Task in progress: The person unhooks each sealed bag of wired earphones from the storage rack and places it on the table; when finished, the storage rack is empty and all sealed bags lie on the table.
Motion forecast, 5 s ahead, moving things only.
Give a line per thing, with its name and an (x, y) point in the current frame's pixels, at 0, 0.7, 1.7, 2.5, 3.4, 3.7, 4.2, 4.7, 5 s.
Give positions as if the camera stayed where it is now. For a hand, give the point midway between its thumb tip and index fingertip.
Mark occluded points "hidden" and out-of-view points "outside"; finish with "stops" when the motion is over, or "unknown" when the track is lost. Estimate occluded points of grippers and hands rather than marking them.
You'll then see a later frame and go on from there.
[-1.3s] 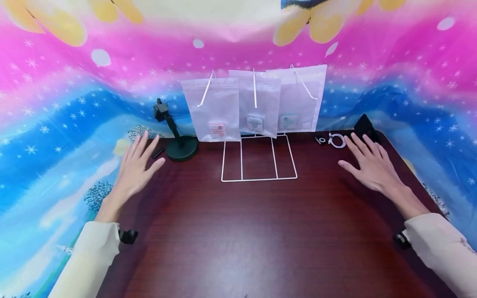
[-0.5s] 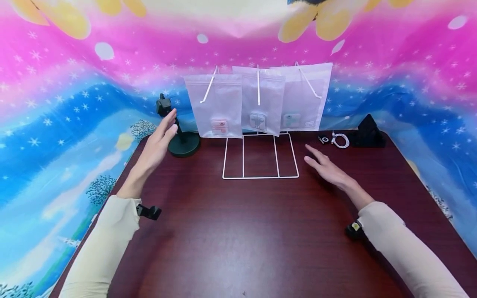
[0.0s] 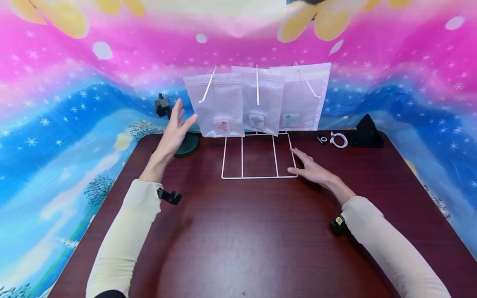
sealed bag with pink earphones: (216, 105) (219, 105) (208, 121) (202, 137) (211, 161) (217, 160) (222, 168) (222, 174) (223, 174)
left hand: (184, 107) (191, 95) (182, 93) (171, 107) (186, 137) (192, 134) (198, 140) (199, 148) (199, 148)

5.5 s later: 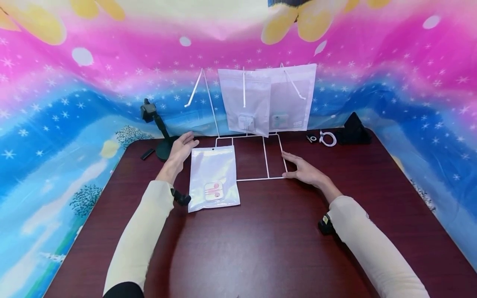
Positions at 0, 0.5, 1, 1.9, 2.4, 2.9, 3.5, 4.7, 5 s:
sealed bag with blue earphones: (245, 102) (245, 102) (245, 102) (246, 104) (243, 113) (245, 120) (246, 134) (236, 152) (209, 154)
left hand: (190, 136) (202, 118) (213, 93) (218, 83) (217, 86) (217, 94) (217, 105) (203, 116) (174, 122)

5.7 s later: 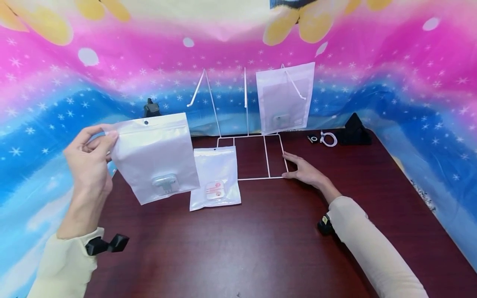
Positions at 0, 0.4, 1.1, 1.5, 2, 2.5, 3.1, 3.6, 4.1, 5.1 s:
sealed bag with blue earphones: (155, 158) (143, 168) (148, 177) (154, 185) (160, 194) stops
left hand: (112, 128) (102, 141) (112, 146) (126, 153) (138, 162) (140, 162) (161, 140) (202, 141) (211, 147) (215, 152)

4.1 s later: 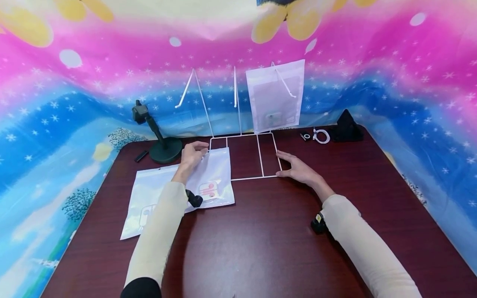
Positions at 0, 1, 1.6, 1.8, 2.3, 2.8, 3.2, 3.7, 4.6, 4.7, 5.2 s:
sealed bag with green earphones: (275, 97) (275, 97) (275, 97) (275, 97) (276, 97) (277, 99) (276, 101) (278, 108) (288, 126) (292, 130) (293, 144)
right hand: (272, 163) (275, 156) (299, 92) (296, 84) (300, 81) (299, 80) (295, 81) (291, 84) (306, 96) (309, 97) (310, 110)

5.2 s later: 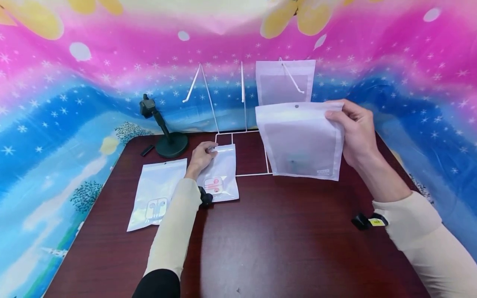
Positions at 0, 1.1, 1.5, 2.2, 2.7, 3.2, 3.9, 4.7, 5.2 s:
sealed bag with green earphones: (301, 141) (285, 166) (282, 168) stops
sealed bag with black earphones: (285, 86) (285, 86) (285, 86) (285, 86) (285, 86) (285, 86) (284, 95) (292, 112) (299, 123)
right hand: (319, 107) (298, 138) (292, 141) (295, 138) (305, 130) (313, 99) (298, 76) (309, 82) (319, 89)

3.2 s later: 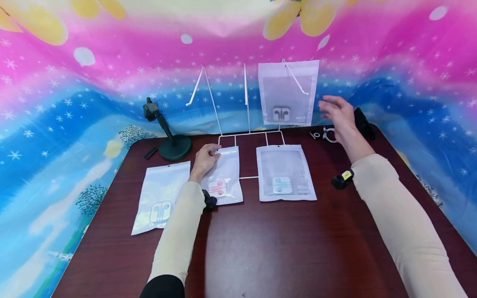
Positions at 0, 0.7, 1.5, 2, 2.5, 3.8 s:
sealed bag with black earphones: (288, 94) (288, 97) (298, 114) (308, 124) (315, 130) hidden
right hand: (316, 100) (301, 77) (313, 83) (323, 90) (335, 93) unknown

